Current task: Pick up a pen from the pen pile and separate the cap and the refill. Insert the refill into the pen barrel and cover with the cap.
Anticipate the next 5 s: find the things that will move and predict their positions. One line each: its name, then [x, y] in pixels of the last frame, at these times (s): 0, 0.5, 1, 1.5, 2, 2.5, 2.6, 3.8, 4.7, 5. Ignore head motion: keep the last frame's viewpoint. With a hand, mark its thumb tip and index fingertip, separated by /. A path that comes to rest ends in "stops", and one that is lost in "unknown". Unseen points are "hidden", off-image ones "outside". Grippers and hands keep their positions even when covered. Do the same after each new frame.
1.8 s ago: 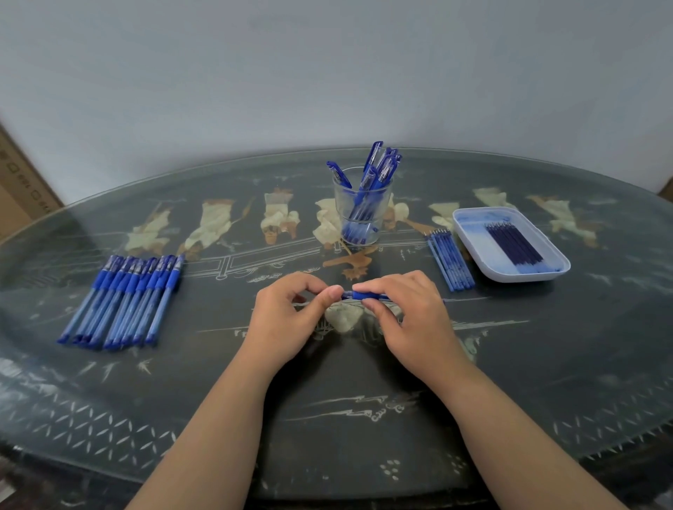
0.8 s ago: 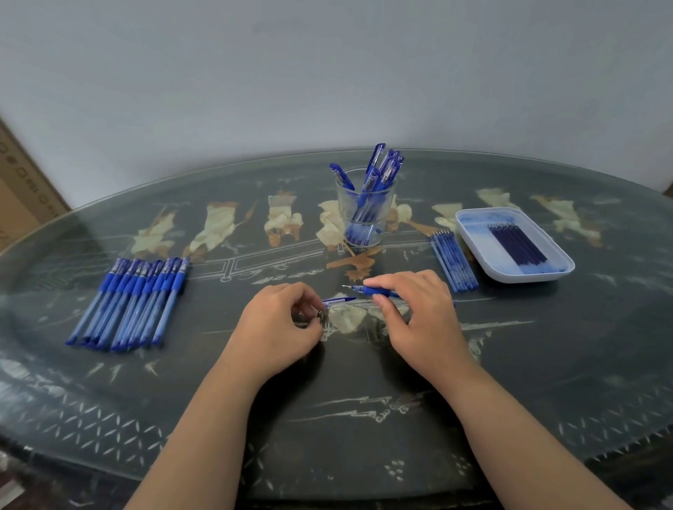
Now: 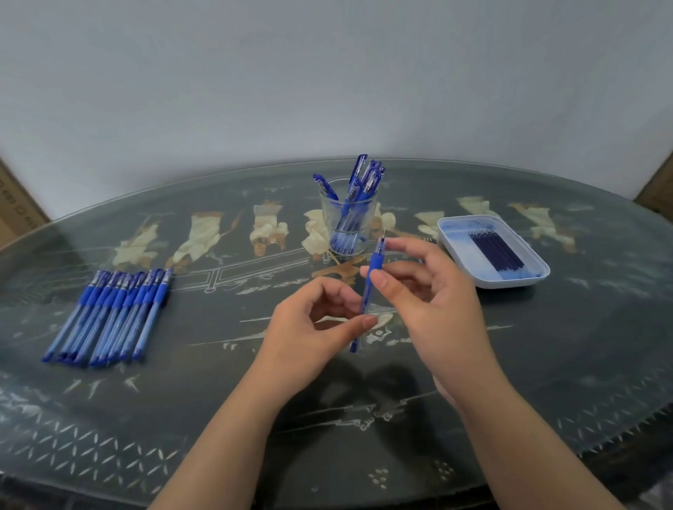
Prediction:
pen barrel with blue grip: [367, 292] [361, 303] [277, 257] [286, 259] [289, 260] [289, 261] [289, 261] [290, 261] [286, 281] [287, 283]
pale used pen refill: [383, 238] [419, 258] [431, 203] [424, 275] [429, 277] [429, 276] [425, 271] [425, 271] hidden hidden
dark blue pen refill: hidden hidden hidden hidden hidden hidden hidden [474, 248] [316, 175] [314, 179]
left hand: [376, 330]/[357, 308] [353, 327]/[353, 310] [286, 274]/[277, 266] [296, 276]/[285, 267] [299, 277]/[288, 267] [297, 277]/[287, 267] [298, 277]/[287, 267] [297, 280]/[289, 268] [282, 304]/[283, 287] [283, 304]/[286, 289]
right hand: [368, 278]/[378, 247] [410, 269]/[411, 250] [433, 190]/[427, 174] [406, 254]/[406, 229] [409, 257]/[408, 233] [411, 249]/[412, 228] [425, 229]/[426, 219] [498, 265]/[492, 264] [303, 209]/[298, 194] [303, 213]/[297, 198]

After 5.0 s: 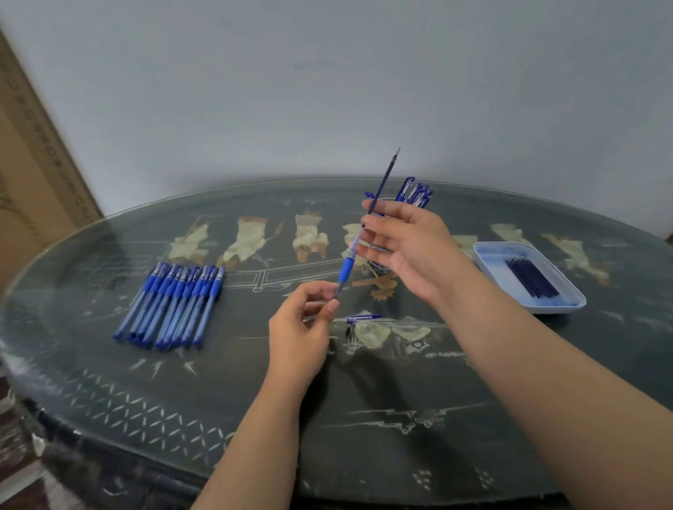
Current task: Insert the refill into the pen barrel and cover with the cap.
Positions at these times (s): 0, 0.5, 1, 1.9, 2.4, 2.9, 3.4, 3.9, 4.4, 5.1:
pen barrel with blue grip: [339, 288] [339, 287] [331, 283] [338, 288] [364, 295] [376, 287] [380, 282] [384, 287] stops
silver pen tip cone: [349, 329] [349, 329] [349, 329] [354, 247] [388, 256] [403, 251] [409, 249] [414, 251] [408, 250] [409, 256]
dark blue pen refill: [376, 197] [368, 195] [340, 243] hidden hidden hidden hidden hidden hidden hidden
left hand: [332, 308]/[339, 294] [332, 308]/[339, 294] [326, 305]/[332, 290] [328, 307]/[338, 294] [351, 314]/[362, 301] [364, 305]/[378, 292] [369, 296]/[385, 284] [369, 302]/[385, 287] stops
right hand: [363, 226]/[359, 212] [359, 231]/[353, 217] [354, 291]/[346, 284] [355, 249]/[348, 245] [387, 262]/[372, 254] [402, 259]/[390, 254] [410, 254]/[399, 248] [409, 254]/[412, 249] [410, 253]/[406, 238] [410, 253]/[407, 249]

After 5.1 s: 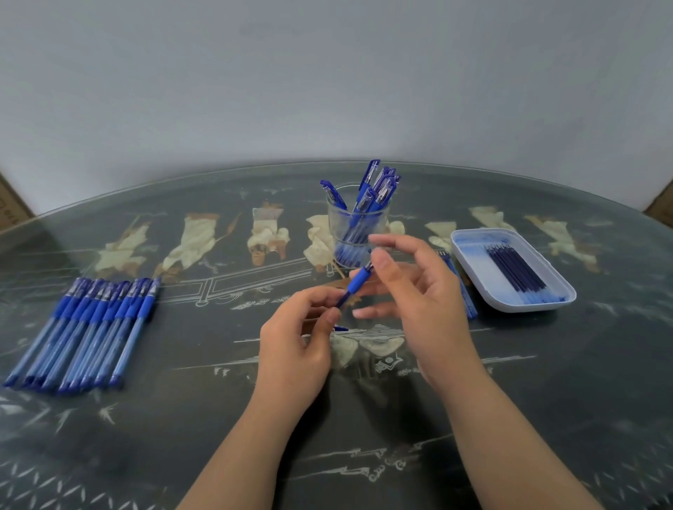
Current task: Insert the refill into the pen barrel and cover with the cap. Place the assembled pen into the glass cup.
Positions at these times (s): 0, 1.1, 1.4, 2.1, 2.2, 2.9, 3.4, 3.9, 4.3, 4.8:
pen barrel with blue grip: [346, 297] [346, 296] [345, 296] [347, 293] [361, 263] [341, 218] stops
clear blue pen cap: [340, 328] [411, 225] [378, 252] [380, 248] [404, 218] [337, 180] [339, 191] stops
pen barrel with blue grip: [136, 330] [136, 330] [136, 330] [136, 330] [136, 330] [136, 330] [136, 330] [136, 330] [138, 326] [167, 304]
left hand: [329, 317]/[345, 299] [327, 317]/[345, 297] [326, 318]/[344, 298] [331, 311]/[345, 295] [321, 296]/[326, 281] [283, 284]/[285, 272] [263, 282]/[267, 270] [27, 318]/[36, 303] [30, 320]/[36, 305] [32, 316]/[43, 303]
right hand: [373, 260]/[369, 254] [411, 239]/[421, 215] [371, 265]/[377, 240] [372, 264]/[376, 236] [394, 233]/[399, 203] [337, 185]/[333, 172] [349, 221]/[344, 193] [169, 331]/[178, 320] [134, 313]/[152, 317] [168, 309]/[166, 306]

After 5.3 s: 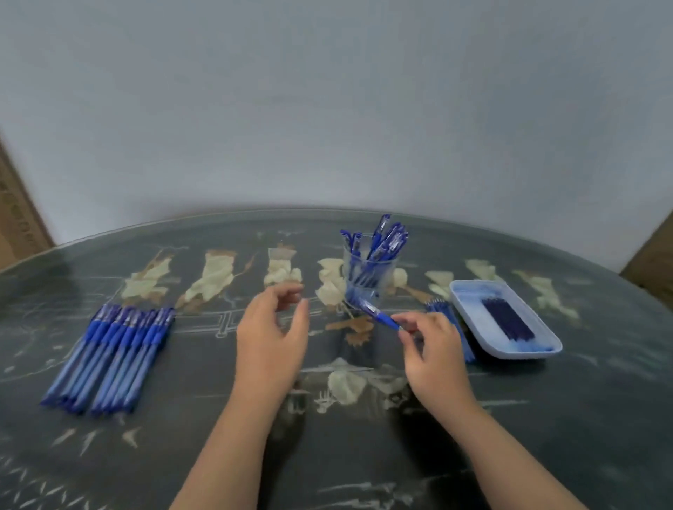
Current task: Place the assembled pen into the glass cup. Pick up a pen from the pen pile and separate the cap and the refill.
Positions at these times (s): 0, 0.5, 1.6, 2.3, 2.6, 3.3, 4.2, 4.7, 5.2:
pen barrel with blue grip: [397, 327] [387, 336] [389, 335] [403, 324] [391, 333] stops
clear blue pen cap: [369, 308] [359, 328] [358, 332] [355, 331] [361, 339] [384, 343] stops
silver pen tip cone: hidden hidden hidden [377, 316] [364, 326] [361, 324] [359, 325] [357, 323] [345, 313]
left hand: [303, 305]/[303, 291] [360, 341]/[363, 330] [351, 327]/[353, 331] [342, 331]/[343, 329] [350, 349]/[353, 335] [364, 332]/[364, 324] [371, 332]/[358, 306] [361, 334]/[359, 313] [346, 317]/[354, 309]
right hand: [402, 338]/[392, 322] [379, 342]/[370, 324] [380, 340]/[363, 324] [406, 330]/[395, 318] [393, 338]/[381, 325] [386, 336]/[377, 323] stops

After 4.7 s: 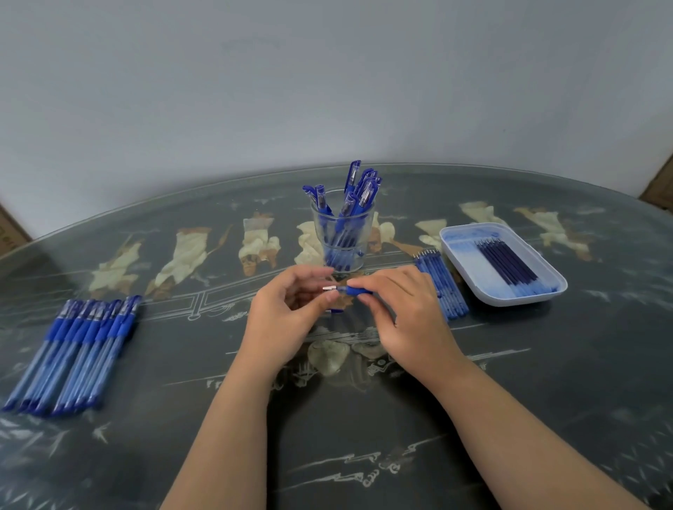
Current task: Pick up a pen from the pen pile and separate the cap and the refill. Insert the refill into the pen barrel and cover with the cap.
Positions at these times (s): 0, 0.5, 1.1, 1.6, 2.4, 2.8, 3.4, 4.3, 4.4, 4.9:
pen barrel with blue grip: [365, 292] [366, 291] [371, 288] [370, 286] [349, 296] [346, 295] [308, 263] stops
silver pen tip cone: [330, 288] [315, 279] [294, 301] [293, 306] hidden hidden hidden hidden hidden hidden
pale used pen refill: hidden [333, 287] [335, 282] [337, 281] [383, 255] [421, 232] [423, 286] [428, 294] stops
left hand: [337, 299]/[333, 277] [317, 282]/[325, 273] [292, 301]/[303, 297] [288, 295]/[289, 277] [352, 323]/[346, 301] [348, 319]/[342, 301] [316, 279]/[308, 263] stops
right hand: [364, 298]/[354, 285] [366, 298]/[354, 283] [368, 294]/[357, 280] [368, 292]/[359, 278] [389, 254]/[379, 248] [441, 225]/[444, 199] [414, 254]/[415, 232] [406, 271]/[408, 244] stops

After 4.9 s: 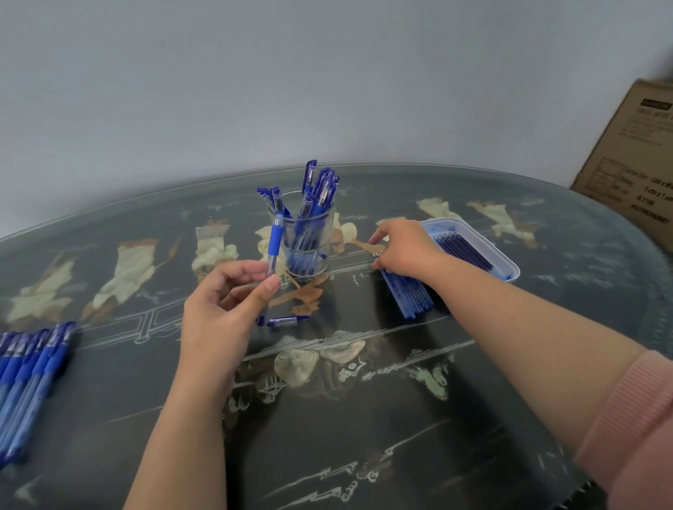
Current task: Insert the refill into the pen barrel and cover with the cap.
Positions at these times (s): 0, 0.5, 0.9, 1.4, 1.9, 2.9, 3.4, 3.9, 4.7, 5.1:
pen barrel with blue grip: [270, 268] [270, 269] [267, 267] [275, 270] [276, 271] [326, 329] [322, 331] [319, 319] [306, 309] [242, 283]
dark blue pen refill: hidden hidden hidden hidden [441, 249] [409, 222] [405, 231] [365, 241] [332, 253] [239, 224]
left hand: [277, 284]/[268, 268] [276, 285]/[267, 269] [275, 284]/[265, 267] [283, 288]/[275, 271] [285, 288]/[277, 273] [330, 350]/[332, 329] [322, 348]/[329, 329] [317, 335]/[324, 318] [302, 324]/[309, 309] [243, 298]/[248, 283]
right hand: [373, 271]/[371, 246] [373, 267]/[370, 244] [413, 228]/[408, 220] [463, 267]/[443, 250] [465, 261]/[453, 262] [398, 233]/[404, 202] [399, 239]/[403, 210] [355, 261]/[356, 236] [324, 260]/[325, 257] [302, 318]/[297, 309]

